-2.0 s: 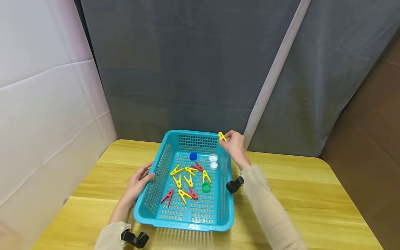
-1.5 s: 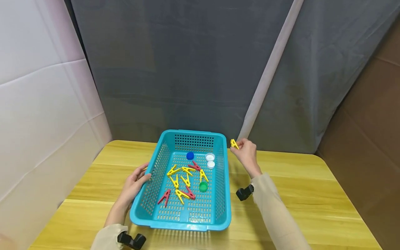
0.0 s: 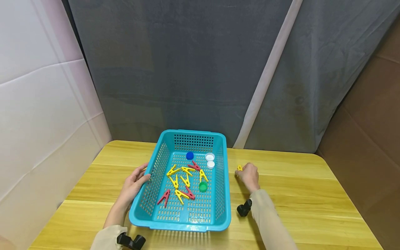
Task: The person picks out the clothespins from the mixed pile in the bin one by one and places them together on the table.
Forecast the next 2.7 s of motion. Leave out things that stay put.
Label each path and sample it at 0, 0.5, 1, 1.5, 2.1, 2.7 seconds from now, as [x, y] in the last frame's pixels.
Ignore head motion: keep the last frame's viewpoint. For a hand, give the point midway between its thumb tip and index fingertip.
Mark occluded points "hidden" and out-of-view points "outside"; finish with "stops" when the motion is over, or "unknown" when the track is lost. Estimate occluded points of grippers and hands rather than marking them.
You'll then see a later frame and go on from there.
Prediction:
right hand: [231, 173] [230, 173] [233, 163] [226, 148] [207, 137] [182, 143]

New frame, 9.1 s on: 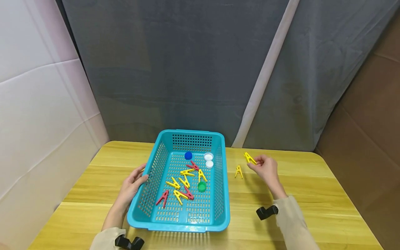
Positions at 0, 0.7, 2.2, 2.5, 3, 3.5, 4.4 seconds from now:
yellow clothespin: [249, 158] [252, 167] [249, 170] stops
right hand: [242, 162] [244, 170] [240, 174] [242, 167] [231, 152] [212, 144] unknown

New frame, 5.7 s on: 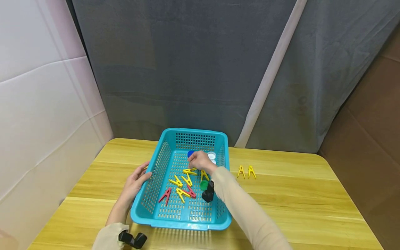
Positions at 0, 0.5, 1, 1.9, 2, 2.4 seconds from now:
yellow clothespin: [189, 172] [189, 172] [187, 171] [187, 166] [187, 163] [190, 157]
right hand: [180, 164] [183, 168] [185, 172] [184, 168] [184, 166] [185, 161]

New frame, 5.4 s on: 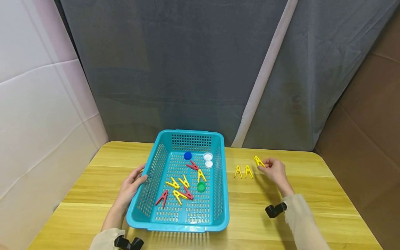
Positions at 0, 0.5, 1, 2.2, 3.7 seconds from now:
yellow clothespin: [259, 162] [260, 168] [259, 170] stops
right hand: [251, 165] [252, 171] [251, 174] [248, 163] [192, 151]

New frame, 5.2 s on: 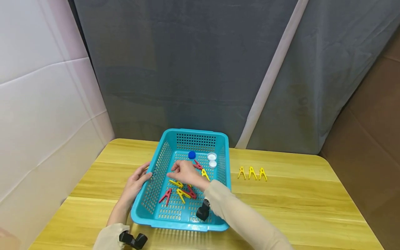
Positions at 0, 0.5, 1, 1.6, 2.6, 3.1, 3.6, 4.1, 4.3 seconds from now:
red clothespin: [167, 196] [167, 196] [167, 196] [167, 195] [168, 188] [169, 190] [169, 185] [173, 171] [175, 167]
right hand: [161, 174] [160, 186] [159, 194] [161, 192] [163, 191] [164, 196] [165, 191] [167, 177] [169, 174]

